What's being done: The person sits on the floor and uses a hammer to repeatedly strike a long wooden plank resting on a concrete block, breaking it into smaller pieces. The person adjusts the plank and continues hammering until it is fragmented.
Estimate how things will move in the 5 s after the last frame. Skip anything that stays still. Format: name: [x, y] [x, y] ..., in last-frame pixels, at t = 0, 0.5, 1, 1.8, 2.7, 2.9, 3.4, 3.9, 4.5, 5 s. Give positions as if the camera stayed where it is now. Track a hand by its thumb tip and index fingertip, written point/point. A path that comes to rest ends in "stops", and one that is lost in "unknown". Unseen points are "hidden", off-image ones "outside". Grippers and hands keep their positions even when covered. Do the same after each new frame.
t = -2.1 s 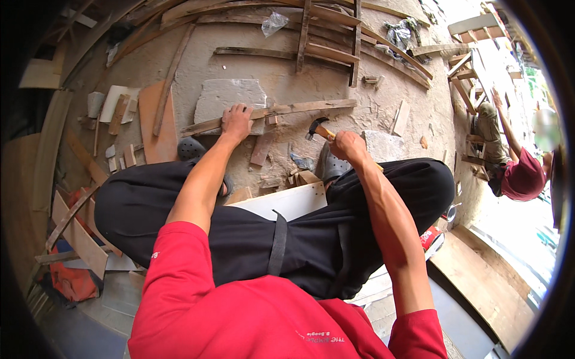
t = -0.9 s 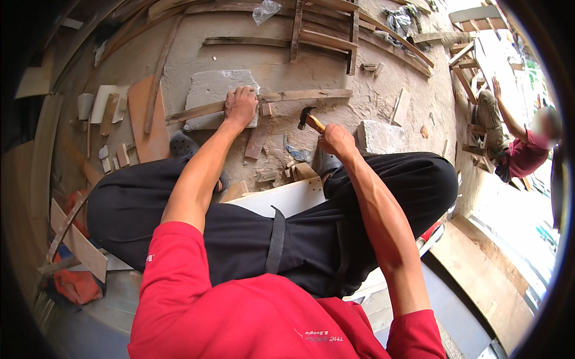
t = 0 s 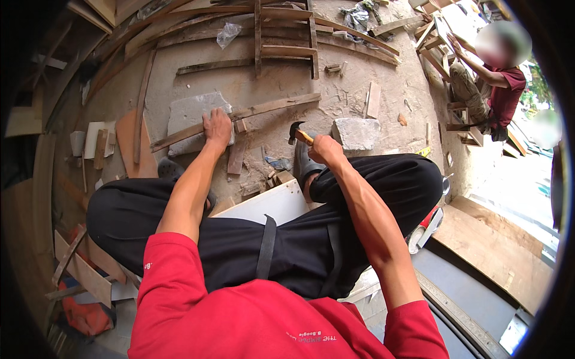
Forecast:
claw hammer with wooden handle: [305, 138] [308, 141] [312, 144] hidden [300, 137] [297, 134] [307, 123] [332, 101] [314, 90] [338, 97]
long narrow wooden plank: [236, 116] [236, 115] [238, 115] [236, 118] [233, 119] [232, 121] [229, 113] [237, 106] [276, 88] [284, 92]
left hand: [224, 124]/[223, 118] [228, 121]/[226, 116] [232, 122]/[230, 120] [232, 119]/[232, 121] [214, 131]/[207, 119] [219, 132]/[206, 123] [218, 129]/[205, 119] [229, 125]/[209, 116] [247, 112]/[235, 99] [261, 112]/[253, 105]
right hand: [313, 146]/[317, 148] [316, 150]/[318, 150] [321, 155]/[324, 155] unknown

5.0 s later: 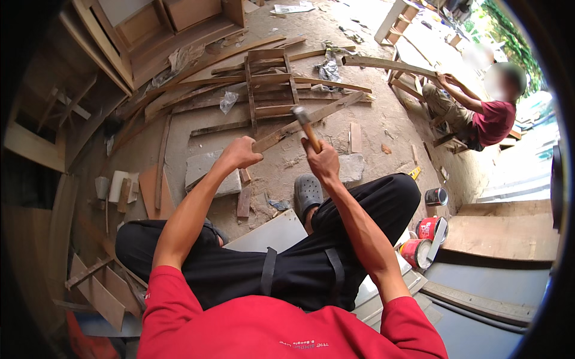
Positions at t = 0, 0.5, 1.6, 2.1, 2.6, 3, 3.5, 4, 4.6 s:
claw hammer with wooden handle: [310, 134] [304, 143] [295, 145] [299, 141] [305, 138] [304, 139] [312, 140] [298, 150] [298, 145]
long narrow wooden plank: [272, 139] [265, 139] [270, 138] [272, 144] [269, 149] [269, 154] [268, 156] [268, 153] [262, 165]
left hand: [257, 156]/[251, 152] [263, 157]/[255, 160] [266, 162]/[258, 164] [266, 166]/[259, 167] [266, 171]/[256, 175] [267, 174]/[260, 179] [269, 176]/[261, 179] [268, 174]/[261, 177] [263, 183]/[258, 184]
right hand: [302, 140]/[311, 151] [295, 148]/[305, 158] [294, 152]/[302, 160] [296, 149]/[303, 160] [299, 147]/[304, 157] [297, 148]/[303, 156] [300, 151]/[305, 159] [295, 157]/[302, 163] [298, 155]/[304, 159]

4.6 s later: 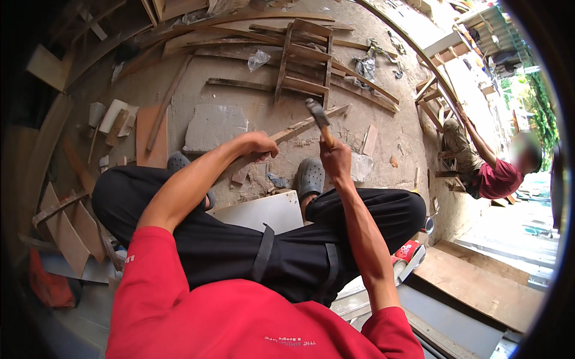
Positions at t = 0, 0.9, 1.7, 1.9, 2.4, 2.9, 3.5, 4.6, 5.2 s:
claw hammer with wooden handle: [324, 129] [328, 131] [315, 130] [317, 137] [310, 137] [303, 146] [318, 131] [281, 125] [266, 125]
long narrow wooden plank: [280, 136] [281, 138] [278, 144] [280, 150] [276, 147] [275, 143] [268, 146] [253, 128] [254, 131]
left hand: [275, 155]/[269, 155] [278, 157]/[270, 157] [270, 163]/[266, 163] [272, 165]/[266, 166] [267, 163]/[263, 165] [268, 159]/[264, 161] [264, 160]/[253, 154] [240, 137]/[240, 122] [233, 141]/[226, 128]
right hand: [321, 140]/[325, 145] [320, 141]/[323, 146] [315, 143]/[317, 146] [318, 148]/[321, 151] [314, 146]/[318, 149] [312, 149]/[316, 153] [316, 143]/[320, 149] [283, 137]/[291, 139] [275, 133]/[279, 131]

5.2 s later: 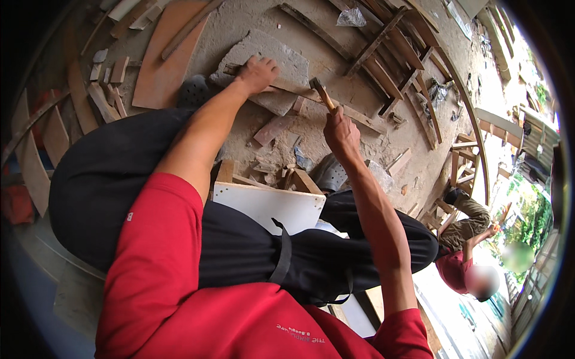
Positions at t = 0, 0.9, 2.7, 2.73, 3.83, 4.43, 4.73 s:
claw hammer with wooden handle: [326, 99] [325, 102] [389, 150] [383, 145] [334, 126] [331, 129] [322, 128]
left hand: [272, 89]/[272, 70] [258, 85]/[258, 82] [284, 93]/[292, 84] [283, 93]/[291, 84] [286, 97]/[287, 85] stops
right hand: [331, 115]/[336, 114] [329, 124]/[332, 124] [380, 156]/[375, 164] [373, 152]/[369, 161] [326, 136]/[331, 141] [327, 139]/[332, 144] [318, 141]/[325, 144]

